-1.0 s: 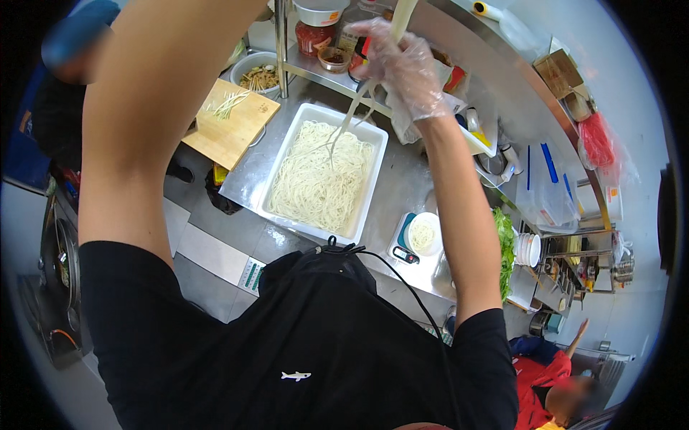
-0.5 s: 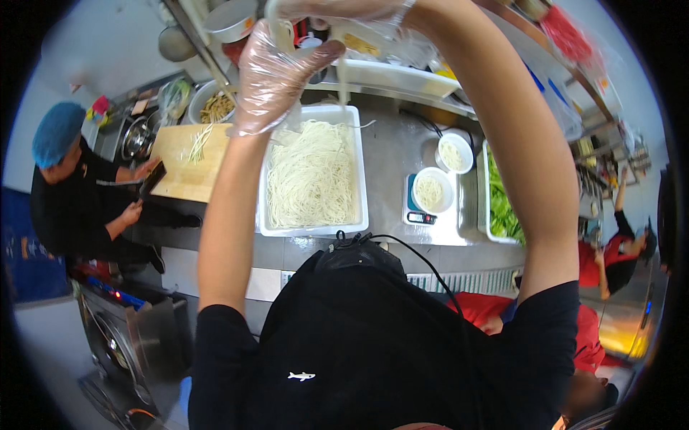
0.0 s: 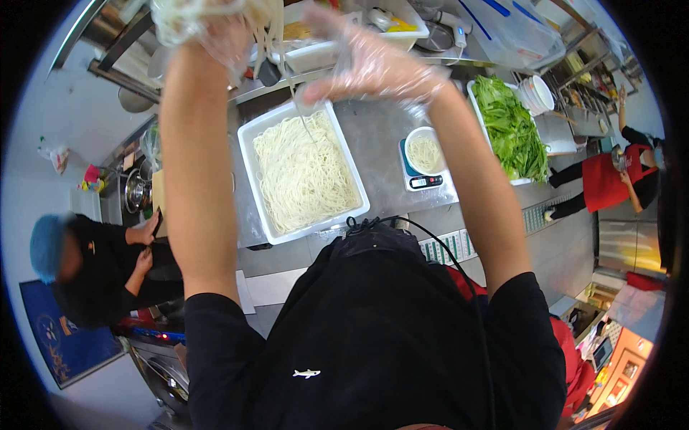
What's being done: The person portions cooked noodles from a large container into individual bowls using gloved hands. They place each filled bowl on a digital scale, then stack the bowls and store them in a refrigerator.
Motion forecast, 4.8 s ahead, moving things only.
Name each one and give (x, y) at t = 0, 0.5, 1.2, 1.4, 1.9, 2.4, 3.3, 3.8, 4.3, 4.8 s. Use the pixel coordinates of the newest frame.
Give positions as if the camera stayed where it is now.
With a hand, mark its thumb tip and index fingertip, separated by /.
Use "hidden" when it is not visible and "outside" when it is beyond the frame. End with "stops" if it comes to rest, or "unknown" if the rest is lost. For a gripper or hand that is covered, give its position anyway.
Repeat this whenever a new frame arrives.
handful of cooked noodles: (213, 19) (475, 52) (432, 147) (424, 155) hidden hidden hidden hidden hidden hidden
left hand: outside outside (436, 128)/(436, 133) (423, 155)/(419, 148) (426, 144)/(432, 140) (321, 197)/(312, 190) (335, 206)/(331, 200) (333, 186)/(331, 182) (331, 189)/(331, 186) (324, 189)/(324, 186)
right hand: (301, 97)/(302, 16) (435, 81)/(421, 89) (433, 160)/(432, 157) (437, 166)/(437, 153) (452, 158)/(452, 155) (469, 172)/(467, 169) (434, 159)/(443, 156) (446, 158)/(450, 161) (460, 160)/(465, 165) (563, 50)/(564, 62)

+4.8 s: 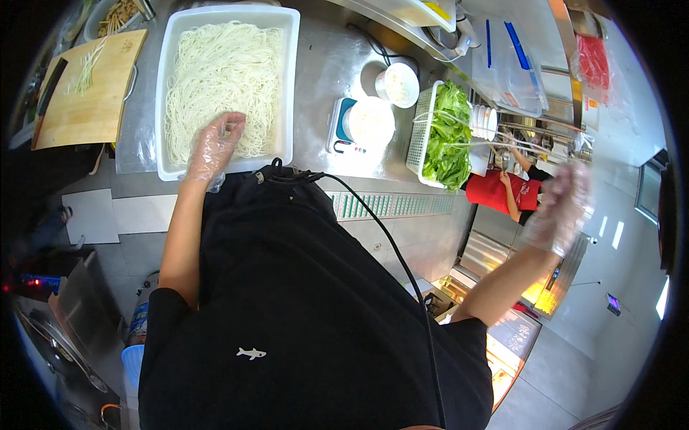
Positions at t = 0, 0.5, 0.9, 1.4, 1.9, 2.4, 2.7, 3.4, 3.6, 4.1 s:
white bowl of noodles: (370, 121) (370, 121) (370, 121) (370, 121) (370, 121) (351, 121) (353, 121) (360, 110) (377, 103) (380, 74)
left hand: (242, 124)/(241, 119) (215, 132)/(215, 125) (187, 157)/(185, 150) (266, 109)/(265, 103) (343, 124)/(333, 112) (327, 116)/(317, 111) (325, 118)/(315, 116) (343, 86)/(334, 80) (388, 90)/(374, 82) (284, 169)/(274, 163)

